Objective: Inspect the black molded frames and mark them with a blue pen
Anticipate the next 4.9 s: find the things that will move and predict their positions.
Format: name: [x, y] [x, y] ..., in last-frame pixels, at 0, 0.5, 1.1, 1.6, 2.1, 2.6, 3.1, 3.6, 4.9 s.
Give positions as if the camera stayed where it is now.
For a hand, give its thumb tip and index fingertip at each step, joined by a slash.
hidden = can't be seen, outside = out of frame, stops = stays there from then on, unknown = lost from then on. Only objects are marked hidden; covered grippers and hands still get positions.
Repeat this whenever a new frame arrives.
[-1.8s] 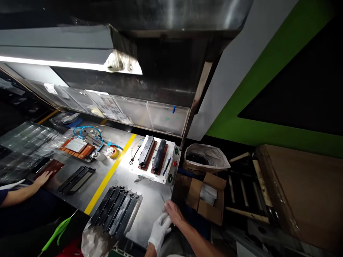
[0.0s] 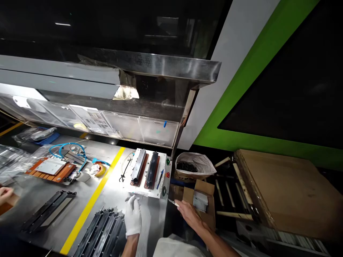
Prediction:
thin metal gauge strip: [175, 203] [175, 193] hidden hidden hidden hidden hidden hidden [173, 156]
left hand: [136, 201]/[136, 197] [148, 174]/[148, 172] [156, 168]/[155, 162] [154, 171]/[154, 164] [154, 170]/[155, 161] [154, 170]/[155, 161] [154, 169]/[153, 164] [154, 169]/[154, 163] [155, 166]/[155, 160]
right hand: [180, 208]/[175, 204] [174, 186]/[171, 182] [164, 163]/[160, 158] [162, 167]/[156, 164] [163, 165]/[156, 162] [163, 164]/[155, 161] [162, 166]/[155, 163] [161, 165]/[155, 162] [173, 149]/[171, 150]

